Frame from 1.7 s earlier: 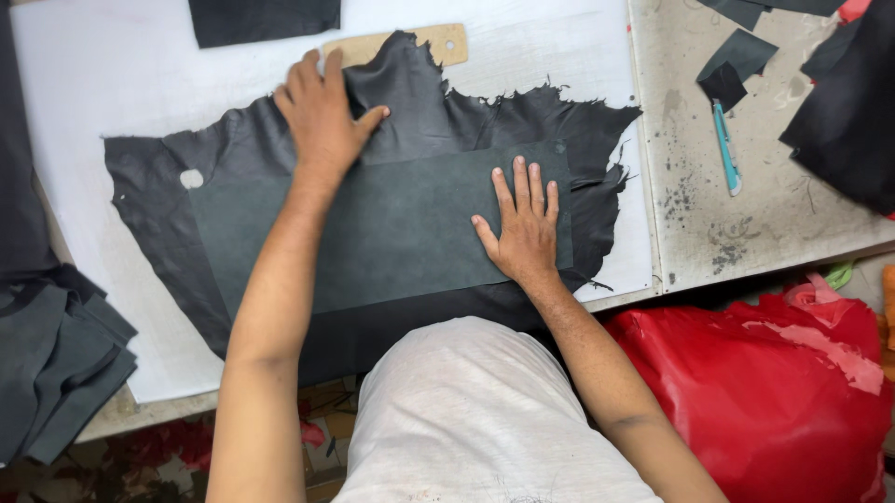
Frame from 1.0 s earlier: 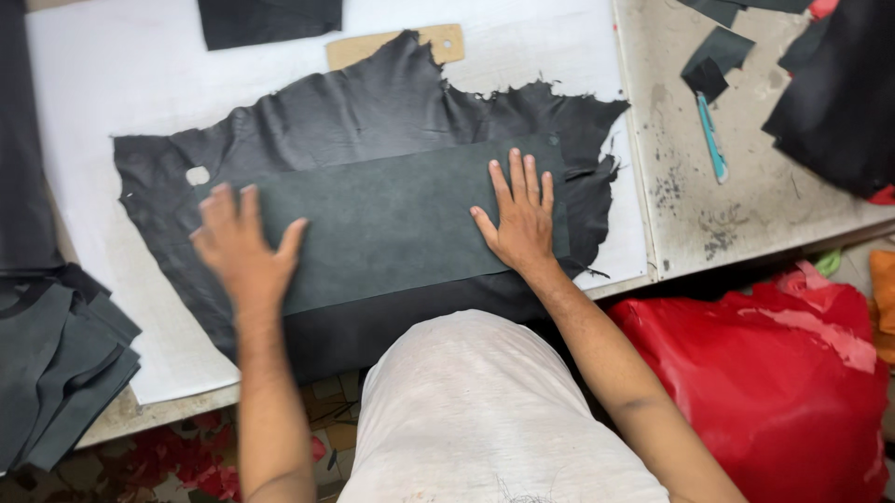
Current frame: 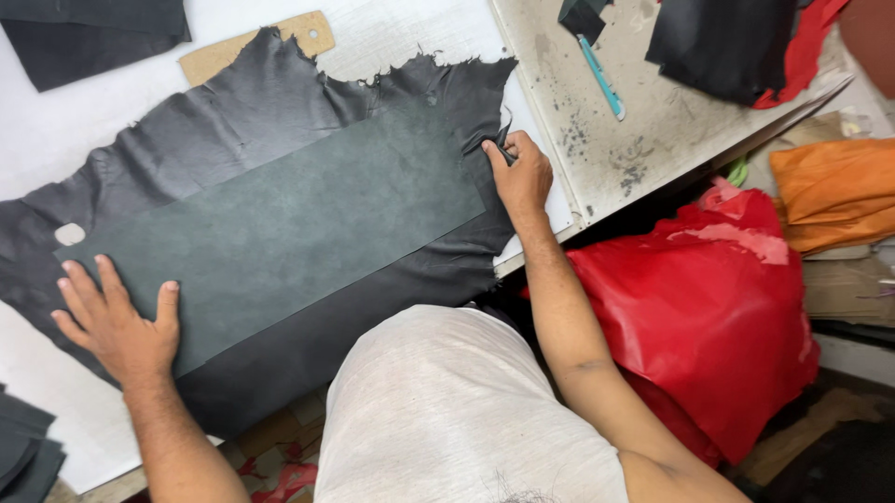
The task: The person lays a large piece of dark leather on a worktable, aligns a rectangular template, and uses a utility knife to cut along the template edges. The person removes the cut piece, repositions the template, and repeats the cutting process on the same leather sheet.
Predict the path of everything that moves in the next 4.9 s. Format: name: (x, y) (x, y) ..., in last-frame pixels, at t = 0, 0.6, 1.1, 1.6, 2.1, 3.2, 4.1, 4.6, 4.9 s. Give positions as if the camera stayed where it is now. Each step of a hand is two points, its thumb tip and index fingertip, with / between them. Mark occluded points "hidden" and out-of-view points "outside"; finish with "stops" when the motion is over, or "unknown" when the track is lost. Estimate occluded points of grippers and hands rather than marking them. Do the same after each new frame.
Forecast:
rectangular gray-green leather template: (291, 231) (291, 231) (321, 225) (338, 218) (363, 204) (306, 236) stops
left hand: (176, 286)/(100, 261) (180, 290)/(103, 266) (211, 306)/(208, 295) (190, 343)/(138, 333) (294, 327)/(302, 317) (193, 317)/(145, 294) (204, 302)/(168, 279) (192, 309)/(154, 285) (195, 302)/(157, 276)
right hand: (488, 149)/(510, 150) (385, 200)/(398, 143) (396, 197)/(406, 140) (413, 197)/(422, 145) (413, 193)/(421, 141) (411, 197)/(422, 141) (425, 220)/(430, 167) (455, 195)/(459, 144) (464, 199)/(470, 149)

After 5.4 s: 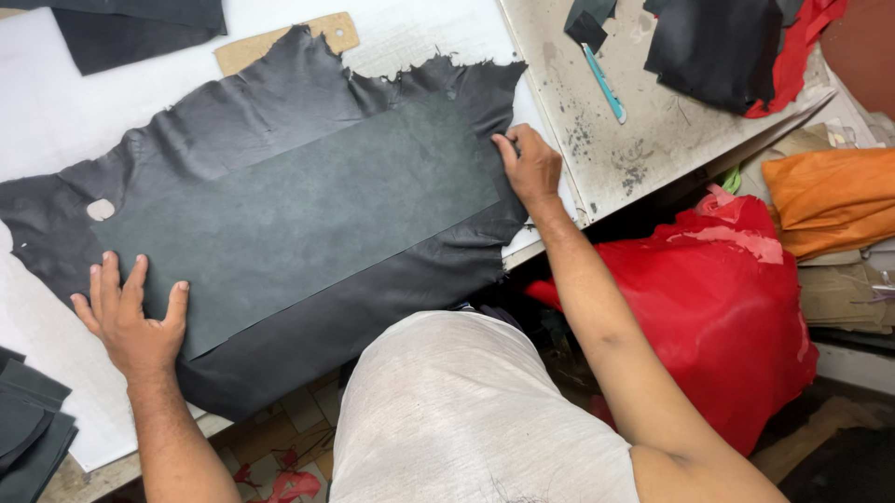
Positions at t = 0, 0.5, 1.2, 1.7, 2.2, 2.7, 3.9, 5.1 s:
large black leather hide: (273, 123) (257, 145) (229, 147) stops
teal utility knife: (604, 84) (604, 84) (604, 84) (604, 84) (596, 129) (515, 160) (459, 133) (523, 261)
left hand: (184, 292)/(146, 268) (179, 302)/(135, 278) (161, 318)/(113, 294) (146, 346)/(98, 333) (269, 319)/(258, 303) (443, 179)/(438, 147) (453, 77)/(433, 67) unknown
right hand: (495, 136)/(512, 136) (483, 156)/(499, 152) (432, 209)/(427, 192) (535, 103)/(541, 85) (587, 118)/(598, 104) (512, 156)/(520, 120) (457, 139)/(451, 119) (534, 267)/(520, 254)

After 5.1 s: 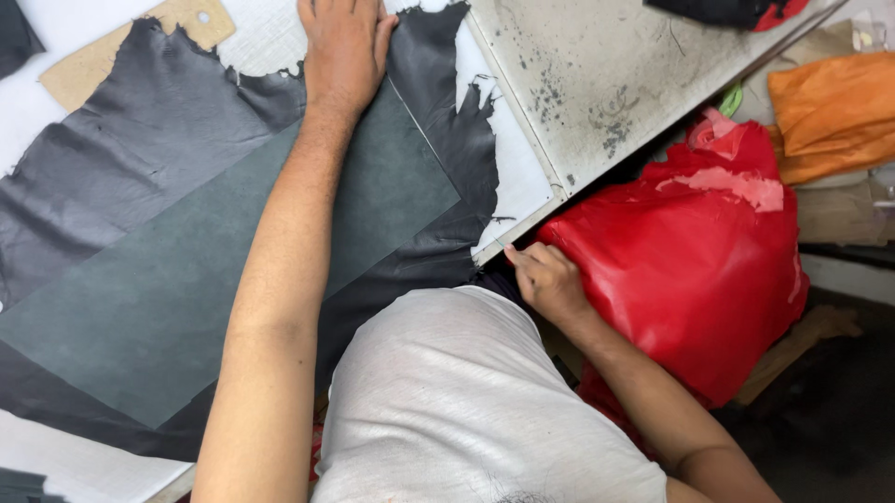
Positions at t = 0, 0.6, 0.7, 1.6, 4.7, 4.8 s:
teal utility knife: (512, 254) (525, 121) (529, 119) (405, 236) (327, 388) (253, 435)
right hand: (525, 258)/(509, 245) (505, 145)/(510, 107) (513, 141)/(519, 102) (446, 176)/(446, 156) (420, 247)/(398, 254) (368, 267)/(343, 267)

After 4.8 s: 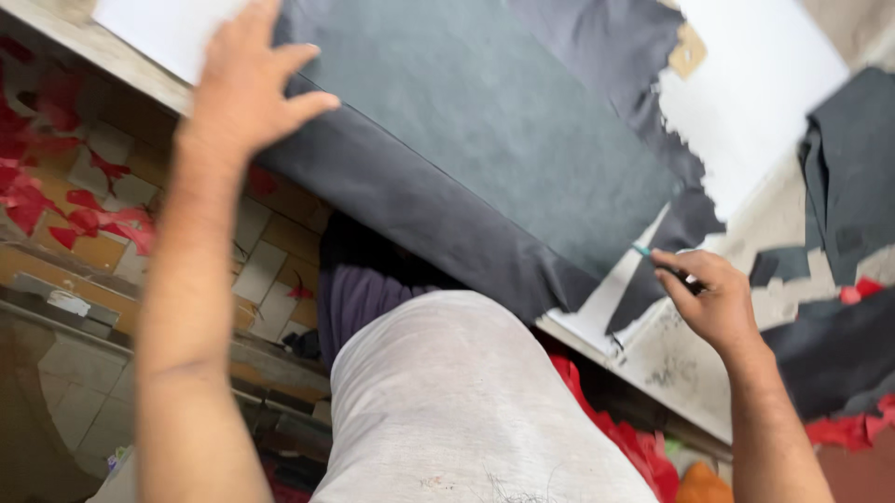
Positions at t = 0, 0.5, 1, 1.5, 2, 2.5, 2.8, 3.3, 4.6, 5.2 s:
large black leather hide: (580, 49) (580, 49) (580, 49) (580, 49) (580, 49) (580, 49) (580, 49) (580, 49) (580, 49) (572, 12)
teal utility knife: (664, 265) (326, 85) (291, 94) outside outside (595, 222) (586, 203) outside outside (513, 89)
left hand: (326, 108)/(306, 54) (396, 162)/(364, 120) (390, 164)/(360, 123) (386, 165)/(357, 124) (389, 170)/(361, 125) (418, 125)/(410, 83) outside outside outside outside
right hand: (657, 270)/(652, 251) (349, 89)/(321, 70) (310, 85)/(281, 86) outside outside (583, 227)/(597, 209) (571, 211)/(590, 186) outside (489, 3)/outside (492, 107)/(515, 69)

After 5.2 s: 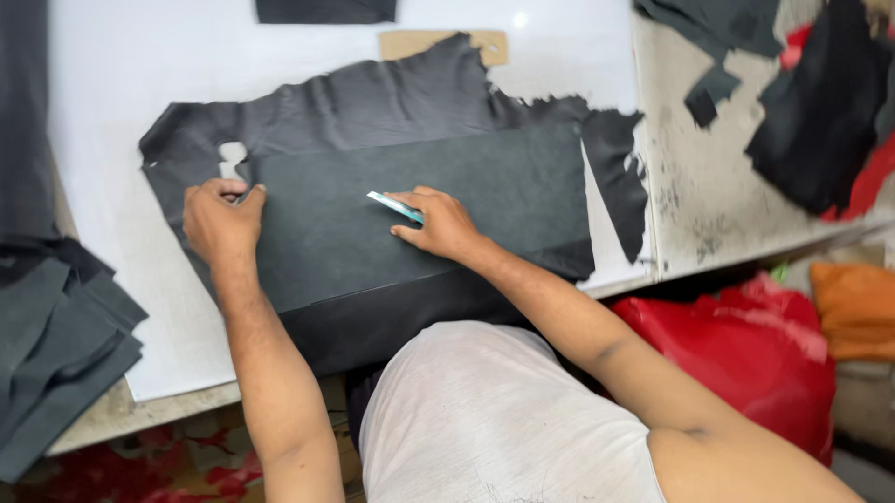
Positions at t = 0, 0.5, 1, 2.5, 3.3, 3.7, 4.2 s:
large black leather hide: (392, 119) (411, 91) (411, 91) (411, 91) (411, 91) (411, 91) (421, 77)
teal utility knife: (397, 207) (580, 176) (627, 96) (636, 184) (678, 211) (654, 84) (641, 59)
left hand: (262, 192)/(237, 188) (278, 181)/(215, 154) (601, 177)/(604, 141) (617, 76)/(610, 62) (625, 80)/(628, 47) (586, 147)/(576, 114) (583, 151)/(574, 119)
right hand: (395, 230)/(386, 194) (560, 179)/(562, 164) (611, 113)/(621, 97) (625, 183)/(635, 168) (660, 213)/(660, 204) (637, 89)/(637, 72) (620, 77)/(632, 59)

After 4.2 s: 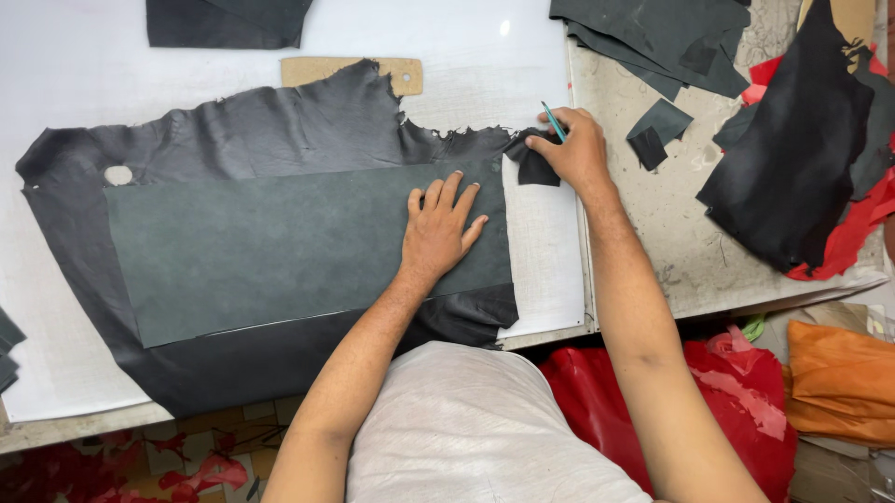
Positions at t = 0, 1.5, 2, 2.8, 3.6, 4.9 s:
large black leather hide: (294, 145) (301, 111) stops
teal utility knife: (555, 124) (178, 177) (113, 175) (170, 171) (255, 170) (411, 142)
left hand: (486, 222)/(476, 188) (165, 208)/(127, 192) (179, 209)/(130, 189) (154, 157)/(132, 172) (154, 161)/(142, 169) (147, 171)/(138, 175)
right hand: (532, 142)/(545, 124) (192, 183)/(163, 166) (134, 177)/(106, 168) (189, 166)/(169, 165) (283, 169)/(263, 168) (433, 144)/(410, 143)

